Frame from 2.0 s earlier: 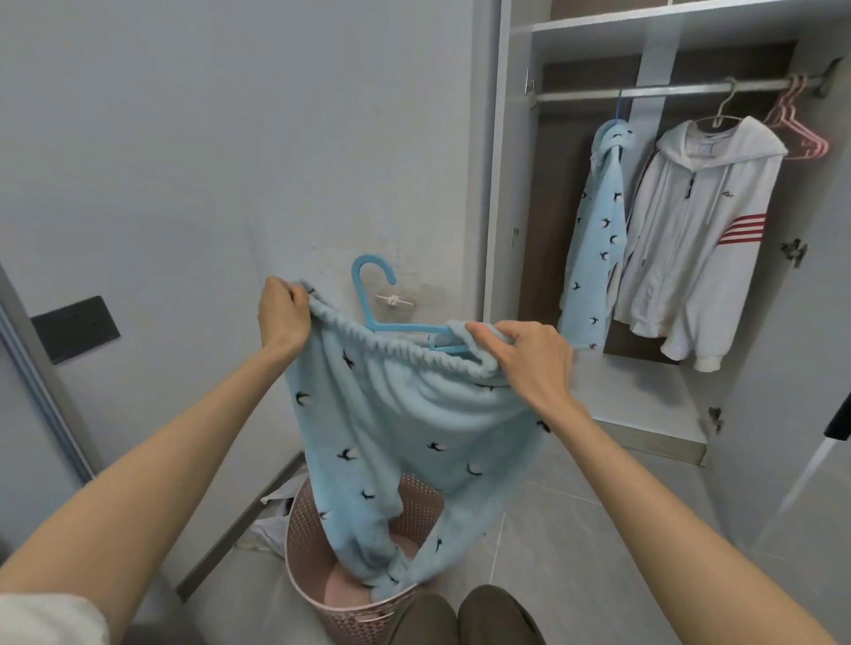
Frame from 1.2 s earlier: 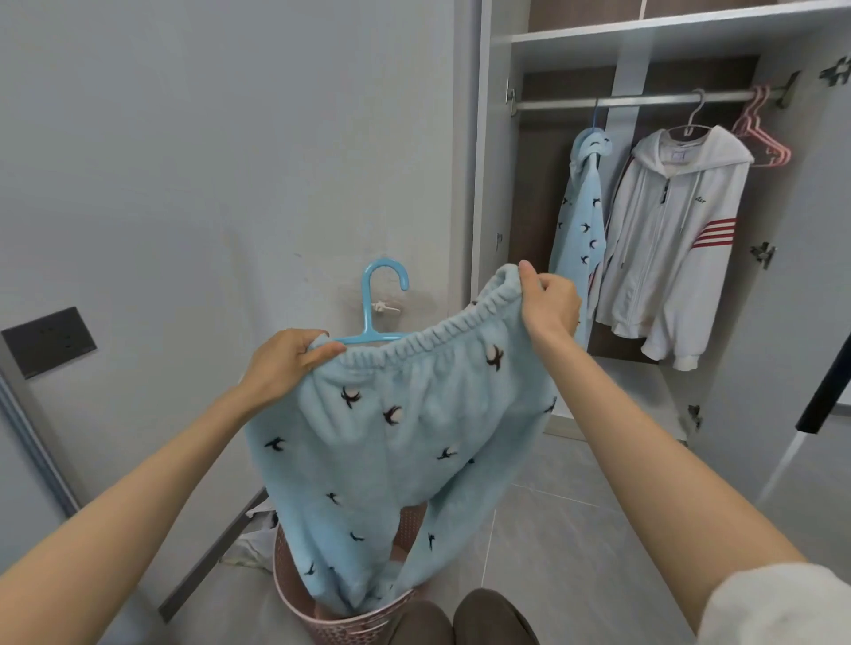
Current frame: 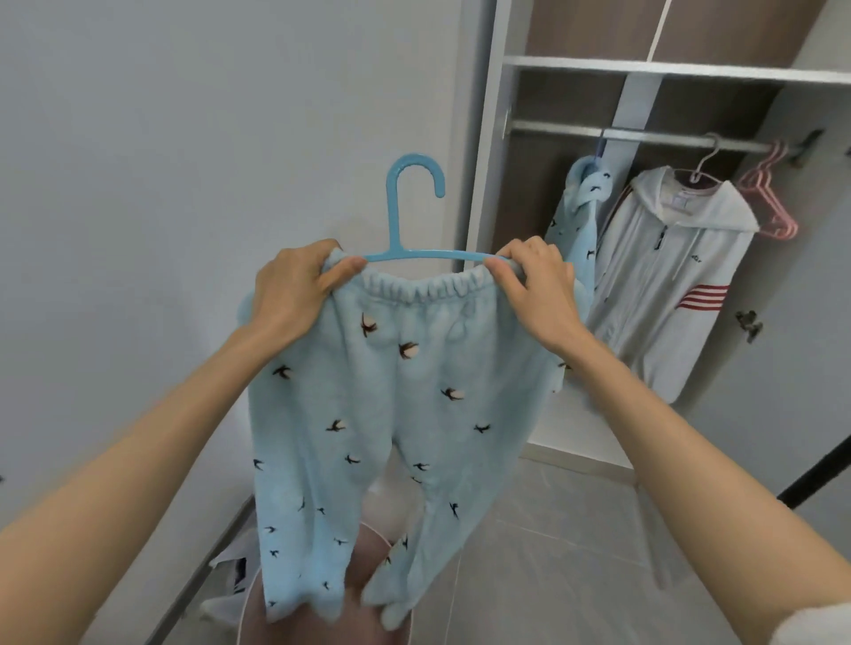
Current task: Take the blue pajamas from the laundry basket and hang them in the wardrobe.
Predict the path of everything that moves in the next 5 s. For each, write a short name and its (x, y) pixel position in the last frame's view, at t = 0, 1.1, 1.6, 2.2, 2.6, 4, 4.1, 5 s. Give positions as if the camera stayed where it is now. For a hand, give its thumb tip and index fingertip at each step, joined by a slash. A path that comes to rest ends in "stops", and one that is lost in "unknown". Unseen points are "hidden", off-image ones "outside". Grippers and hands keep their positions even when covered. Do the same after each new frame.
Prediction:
light blue bird-print pajama pants: (396, 406) (620, 382) (535, 337) (507, 274) (527, 238) (520, 244) (521, 244) (538, 241)
light blue plastic hanger: (396, 253) (638, 196) (559, 211) (538, 171) (540, 146) (537, 161) (538, 159) (552, 152)
left hand: (360, 253)/(331, 278) (621, 193)/(593, 223) (560, 204)/(555, 231) (544, 167)/(540, 185) (545, 147)/(537, 156) (540, 165)/(532, 174) (541, 165)/(532, 172) (564, 141)/(564, 138)
right hand: (492, 257)/(493, 273) (732, 224)/(708, 201) (585, 222)/(579, 210) (550, 176)/(544, 163) (549, 158)/(542, 152) (543, 175)/(539, 163) (544, 174)/(540, 163) (601, 154)/(593, 148)

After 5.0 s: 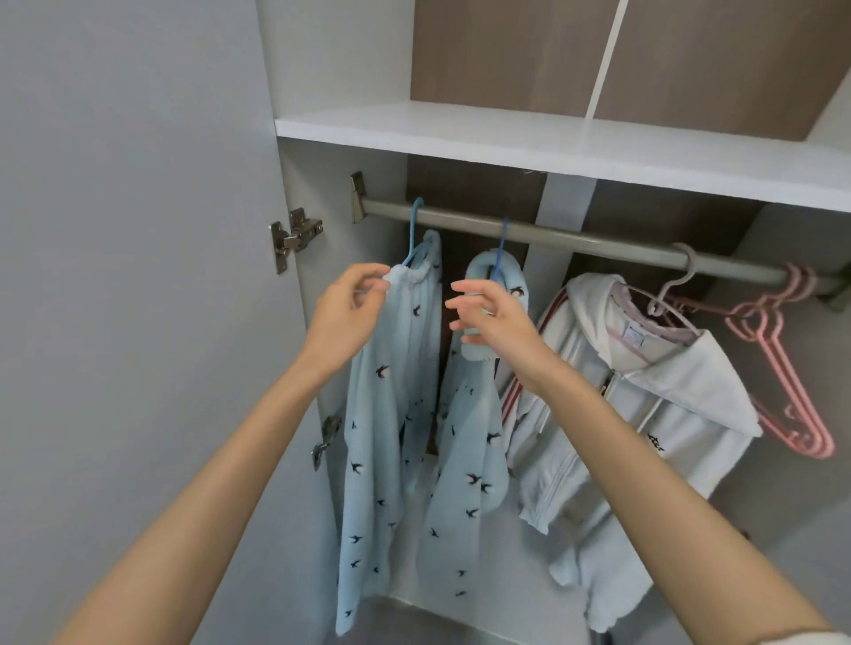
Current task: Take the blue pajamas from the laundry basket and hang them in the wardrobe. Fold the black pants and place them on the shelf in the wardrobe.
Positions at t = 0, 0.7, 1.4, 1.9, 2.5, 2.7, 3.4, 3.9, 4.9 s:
left hand: (384, 280)/(391, 268) outside unknown
right hand: (462, 304)/(452, 286) outside unknown

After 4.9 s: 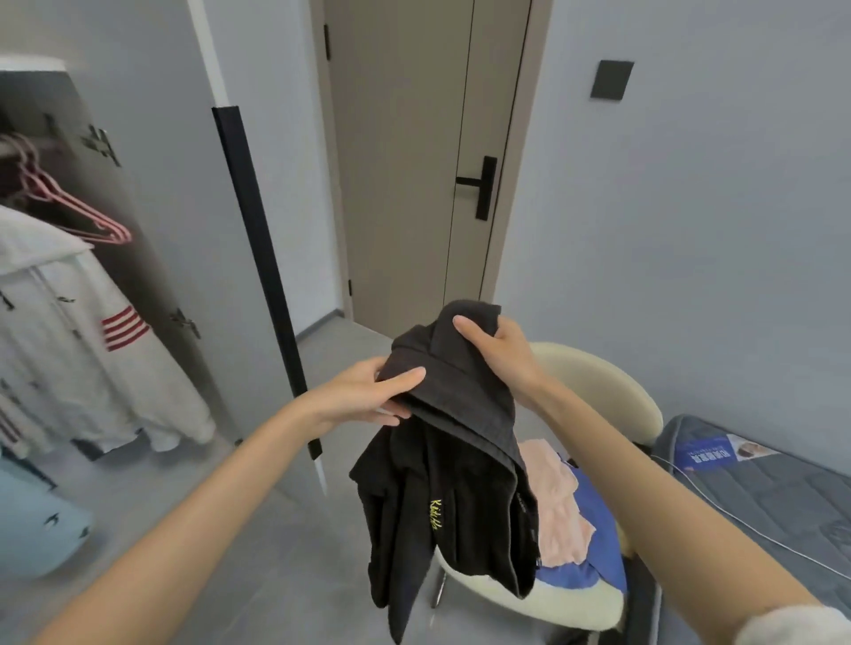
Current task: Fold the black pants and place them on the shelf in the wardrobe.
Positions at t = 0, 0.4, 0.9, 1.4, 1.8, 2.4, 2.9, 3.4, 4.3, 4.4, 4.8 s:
black shorts with yellow print: (445, 452) (395, 471) (385, 410) (405, 452) (383, 467) (418, 416) (430, 429) (423, 460) (367, 462) (364, 471) (388, 450)
left hand: (430, 373)/(424, 369) (396, 330)/(392, 325) (379, 295)/(348, 278) (289, 340)/(276, 343) (278, 355)/(258, 351) (360, 338)/(364, 324) (392, 313)/(403, 305) (384, 333)/(393, 341) (347, 367)/(361, 361) (344, 367)/(359, 361) (318, 353)/(326, 347)
right hand: (455, 314)/(448, 317) (446, 381)/(436, 358) (433, 409)/(432, 412) (444, 356)/(460, 359) (469, 434)/(477, 417) (480, 325)/(470, 327) (433, 344)/(427, 353) (455, 348)/(436, 368) (428, 414)/(416, 389) (425, 407)/(410, 396) (439, 366)/(423, 367)

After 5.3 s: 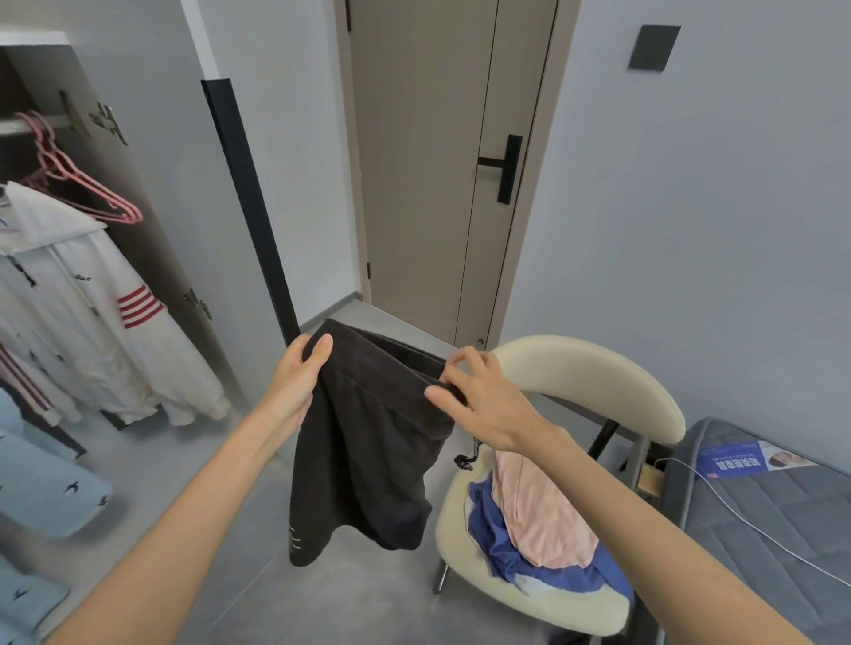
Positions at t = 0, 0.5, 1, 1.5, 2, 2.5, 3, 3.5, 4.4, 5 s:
black shorts with yellow print: (368, 446) (414, 459) (531, 379) (636, 326) (571, 483) (560, 500) (550, 486) (545, 495) (547, 499) (555, 497)
left hand: (332, 336)/(335, 337) (368, 338)/(364, 359) (504, 255)/(499, 268) (586, 275)/(582, 283) (516, 522)/(509, 518) (502, 548)/(487, 545) (513, 479)/(502, 477) (506, 512)/(494, 509) (500, 500)/(486, 518) (505, 488)/(488, 461)
right hand: (428, 390)/(442, 400) (462, 373)/(486, 389) (599, 306)/(628, 294) (695, 313)/(723, 292) (630, 582)/(637, 557) (607, 610)/(615, 580) (589, 514)/(604, 497) (572, 556)/(583, 557) (591, 534)/(589, 550) (615, 525)/(632, 499)

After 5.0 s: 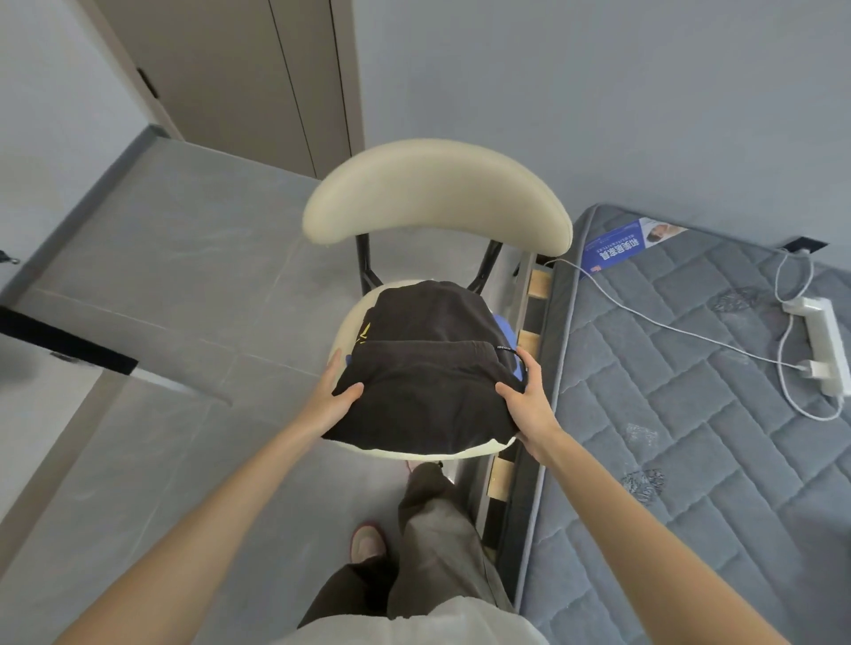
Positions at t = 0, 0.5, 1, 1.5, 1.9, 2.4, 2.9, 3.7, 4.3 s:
black shorts with yellow print: (425, 370) (429, 388) (427, 345) (427, 358) (431, 359) (424, 354) (295, 351) outside hidden
left hand: (362, 379)/(339, 349) (369, 406)/(360, 416) (388, 327)/(371, 312) (398, 342)/(360, 335) (399, 336)/(370, 346) (387, 334)/(358, 337) (217, 337)/(207, 340) unknown
right hand: (495, 382)/(513, 346) (485, 425)/(483, 423) (465, 335)/(499, 319) (454, 350)/(496, 333) (470, 350)/(484, 374) (465, 339)/(480, 345) (351, 308)/(372, 297) outside unknown

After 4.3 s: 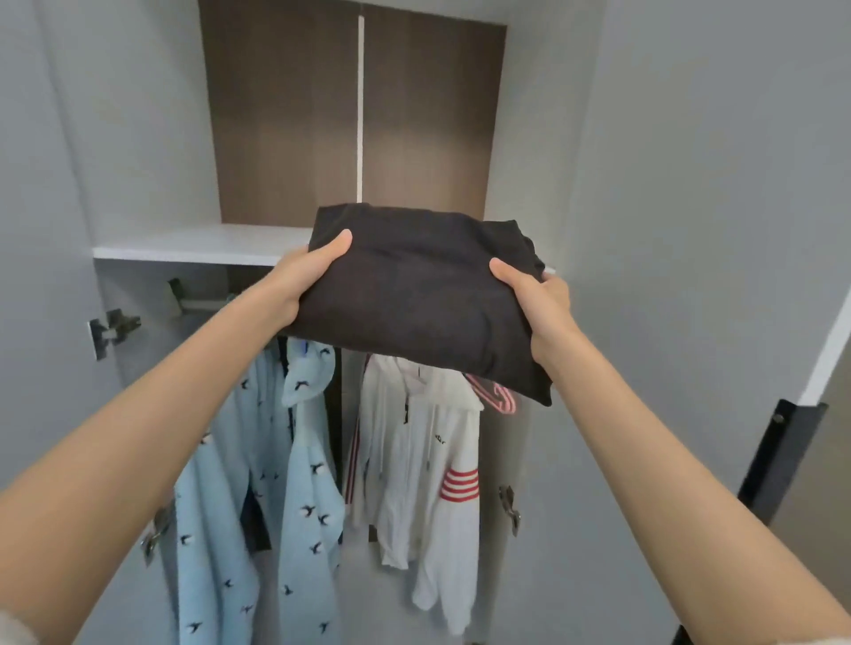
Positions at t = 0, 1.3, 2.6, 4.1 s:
black shorts with yellow print: (419, 293) (440, 247) (456, 245) (487, 246)
left hand: (356, 227)/(355, 251) (419, 205)/(421, 217) (415, 243)/(441, 226) (444, 208)/(453, 193)
right hand: (489, 262)/(504, 269) (469, 209)/(481, 204) (431, 252)/(442, 232) (494, 229)/(488, 220)

